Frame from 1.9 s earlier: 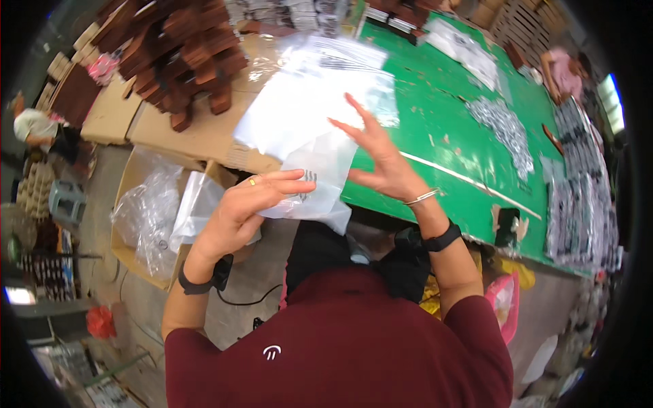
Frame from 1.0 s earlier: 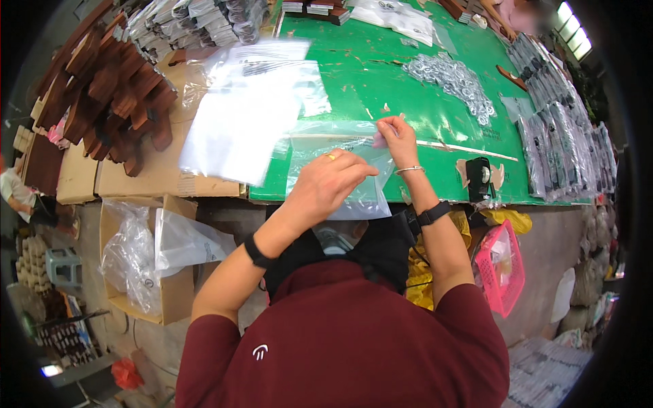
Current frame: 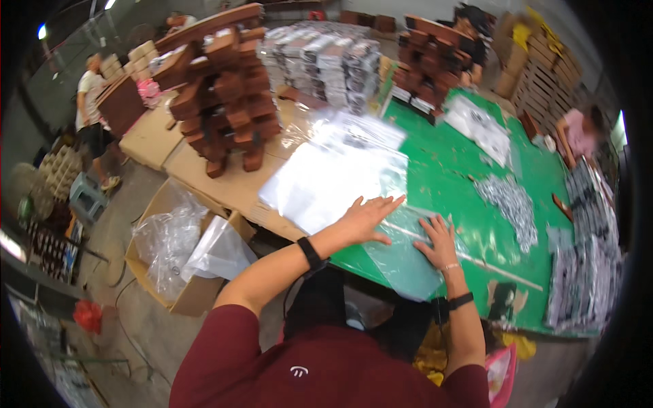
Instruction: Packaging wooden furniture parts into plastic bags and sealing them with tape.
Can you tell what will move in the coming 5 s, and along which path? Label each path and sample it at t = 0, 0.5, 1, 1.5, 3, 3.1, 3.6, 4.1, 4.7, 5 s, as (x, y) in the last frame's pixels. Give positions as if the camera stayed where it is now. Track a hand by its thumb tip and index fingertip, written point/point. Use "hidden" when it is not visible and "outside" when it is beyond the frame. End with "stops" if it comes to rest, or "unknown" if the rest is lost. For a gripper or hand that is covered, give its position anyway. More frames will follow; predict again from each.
small translucent plastic bag: (403, 250) (410, 250) (410, 250) (410, 250) (410, 250) (410, 250) (410, 250) (410, 250) (412, 238) (415, 235)
brown wooden part with white label: (209, 26) (209, 26) (209, 26) (202, 27) (413, 274) (427, 247) (422, 233) (410, 255) (427, 217) (455, 212)
brown wooden part: (211, 34) (211, 34) (211, 34) (204, 35) (413, 282) (427, 257) (426, 243) (415, 260) (429, 253) (429, 253)
left hand: (386, 246)/(400, 198) (178, 73)/(184, 72) (277, 193)/(279, 178) (269, 271)/(274, 260) (411, 277)/(411, 260) (414, 281)/(420, 258) (402, 196)/(409, 169) (364, 283)/(377, 275) (396, 298)/(404, 289) (409, 281)/(408, 277)
right hand: (414, 247)/(421, 221) (421, 234)/(426, 218) (331, 16)/(334, 20) outside/(272, 14) (412, 304)/(433, 273) (428, 291)/(451, 262) (434, 272)/(446, 241) (417, 274)/(422, 245) (428, 245)/(434, 220) (450, 241)/(463, 217)

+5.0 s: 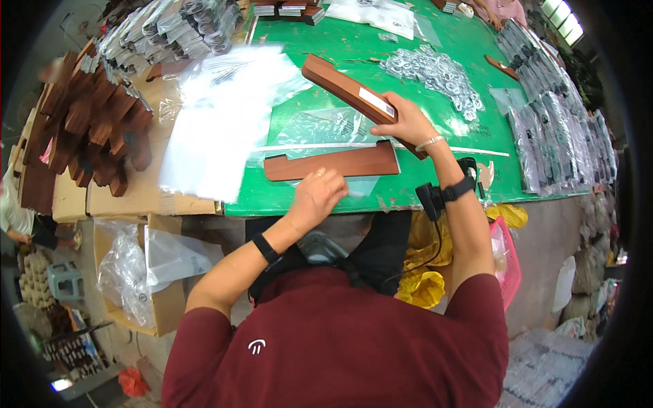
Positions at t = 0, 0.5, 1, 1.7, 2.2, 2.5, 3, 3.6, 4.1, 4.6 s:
small translucent plastic bag: (329, 143) (327, 122) (330, 129) (344, 141) (325, 174) (333, 164) (353, 161) stops
brown wooden part with white label: (362, 100) (340, 144) (365, 94) (392, 91) (328, 155) (335, 145) (342, 140) stops
brown wooden part: (332, 163) (332, 163) (332, 163) (332, 163) (328, 166) (331, 155) (341, 150) stops
large clear printed plastic bag: hidden hidden hidden hidden hidden hidden (219, 114) (219, 115) (226, 108) (226, 98)
left hand: (345, 194)/(342, 190) (268, 122)/(268, 116) (295, 126)/(303, 103) (326, 150)/(326, 145) (326, 210)/(325, 207) (274, 192)/(275, 185) (207, 178)/(197, 158) (218, 184)/(187, 163) (225, 162)/(189, 143) (248, 168)/(231, 137)
right hand: (373, 133)/(379, 102) (366, 168)/(361, 130) (374, 148)/(383, 106) (388, 142)/(406, 106) (346, 177)/(335, 138) (350, 168)/(347, 130) (250, 159)/(241, 132) (230, 120)/(240, 122) (237, 134)/(240, 134) (232, 36)/(234, 48)

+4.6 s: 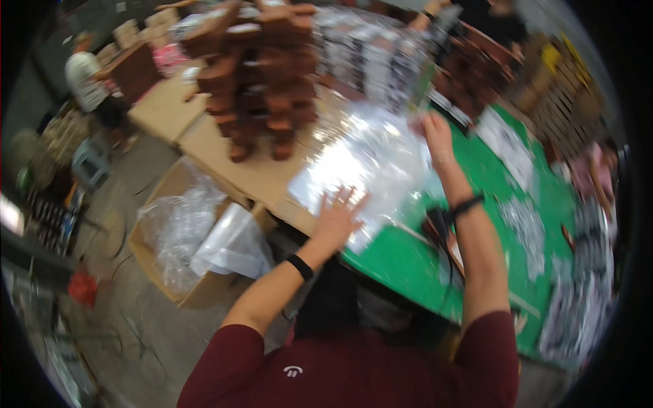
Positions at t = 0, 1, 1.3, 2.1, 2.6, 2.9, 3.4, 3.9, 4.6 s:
small translucent plastic bag: (445, 270) (445, 270) (445, 270) (445, 270) (445, 270) (445, 270) (434, 261) (440, 252) (447, 326)
brown wooden part with white label: (449, 250) (449, 250) (449, 250) (449, 250) (449, 250) (449, 250) (450, 250) (438, 269) (437, 339)
brown wooden part: (452, 261) (452, 261) (452, 261) (452, 261) (452, 261) (452, 261) (445, 255) (443, 263) (446, 337)
large clear printed plastic bag: (383, 158) (431, 109) (494, 105) (465, 160) (438, 219) (440, 228) (421, 225) (416, 215) (459, 232)
left hand: (361, 224)/(368, 192) (374, 218)/(379, 192) (379, 213)/(376, 184) (401, 156)/(375, 135) (391, 208)/(405, 175) (400, 254)/(425, 237) (390, 203)/(397, 199) (397, 193)/(405, 185) (460, 259)/(469, 250)
right hand: (422, 114)/(415, 123) (481, 77)/(477, 78) (560, 58)/(554, 49) (464, 146)/(452, 136) (406, 226)/(409, 218) (417, 258)/(421, 250) (456, 270)/(468, 262) (441, 287)/(462, 264) (433, 365)/(438, 346)

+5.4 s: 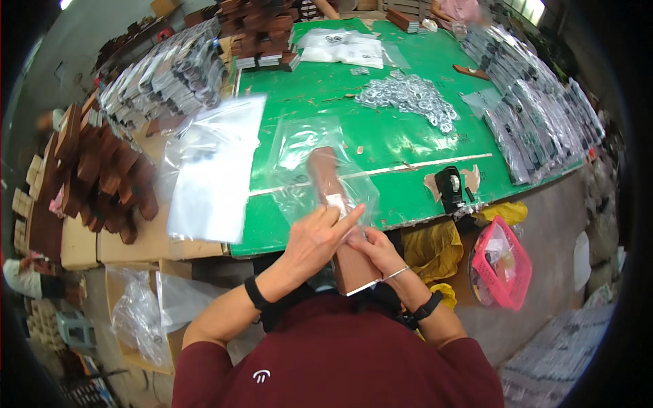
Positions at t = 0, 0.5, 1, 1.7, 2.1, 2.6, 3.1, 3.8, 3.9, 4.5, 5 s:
brown wooden part with white label: (339, 214) (326, 191) (352, 180) (349, 186) (321, 200) (325, 201) (281, 186) (243, 193) (245, 193) (254, 205) (265, 211)
large clear printed plastic bag: (321, 173) (325, 180) (350, 174) (356, 172) (334, 172) (343, 188) (290, 174) (271, 171) (272, 171) (285, 172) (274, 175)
left hand: (343, 228)/(355, 206) (360, 251)/(368, 241) (327, 254)/(338, 231) (343, 218)/(332, 195) (304, 164)/(294, 152) (298, 182)/(291, 170) (258, 162)/(263, 157) (214, 167)/(223, 158) (216, 168)/(224, 159) (222, 186)/(233, 168) (216, 202)/(224, 178)
right hand: (350, 239)/(343, 232) (345, 236)/(338, 227) (351, 203)/(348, 197) (345, 221)/(348, 210) (328, 235)/(336, 216) (332, 234)/(333, 218) (372, 214)/(377, 184) (411, 212)/(366, 214) (416, 204)/(369, 208) (414, 163)/(427, 118) (341, 186)/(340, 183)

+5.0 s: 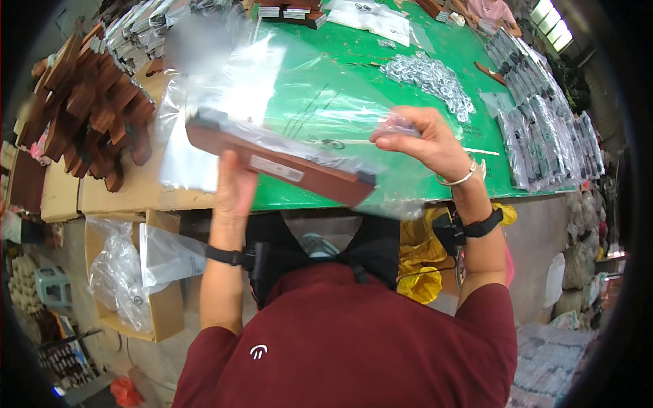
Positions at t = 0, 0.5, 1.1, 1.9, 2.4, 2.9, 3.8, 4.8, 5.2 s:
brown wooden part with white label: (279, 166) (335, 161) (329, 132) stops
large clear printed plastic bag: (301, 128) (346, 141) (340, 167) (337, 154) (336, 153) (350, 149) (325, 155) (330, 160) (330, 158)
small packet of metal washers: hidden hidden hidden hidden (435, 118) (434, 134) hidden (330, 167) hidden
left hand: (228, 150)/(236, 125) (284, 161)/(287, 142) (268, 189)/(288, 171) (335, 183)/(353, 163) (338, 188)/(353, 166) (383, 149)/(402, 129) (411, 141)/(412, 136) (333, 198)/(333, 184) (346, 191)/(353, 178)
right hand: (377, 151)/(374, 147) (378, 123)/(376, 116) (379, 203)/(373, 186) (436, 102)/(440, 94) (433, 121)/(432, 116) (443, 129)/(440, 123) (382, 152)/(373, 143) (385, 152)/(377, 157) (384, 153)/(377, 158)

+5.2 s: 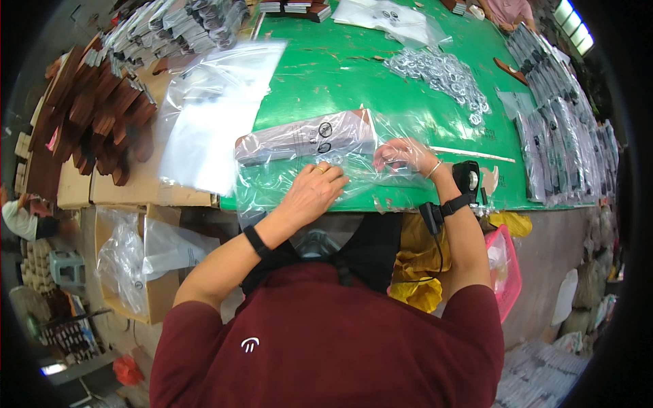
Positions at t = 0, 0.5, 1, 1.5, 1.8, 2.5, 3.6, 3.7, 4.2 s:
left hand: (339, 193)/(347, 181) (350, 173)/(363, 157) (358, 190)/(377, 172) (357, 195)/(376, 176) (359, 198)/(379, 179) (369, 185)/(385, 167) (371, 191)/(387, 173) (370, 190)/(384, 172) (357, 196)/(367, 175)
right hand: (383, 155)/(378, 159) (396, 143)/(381, 142) (416, 175)/(413, 146) (422, 133)/(425, 118) (438, 111)/(436, 113) (396, 185)/(410, 163) (402, 128)/(400, 120) (371, 130)/(370, 121) (348, 149)/(348, 134)

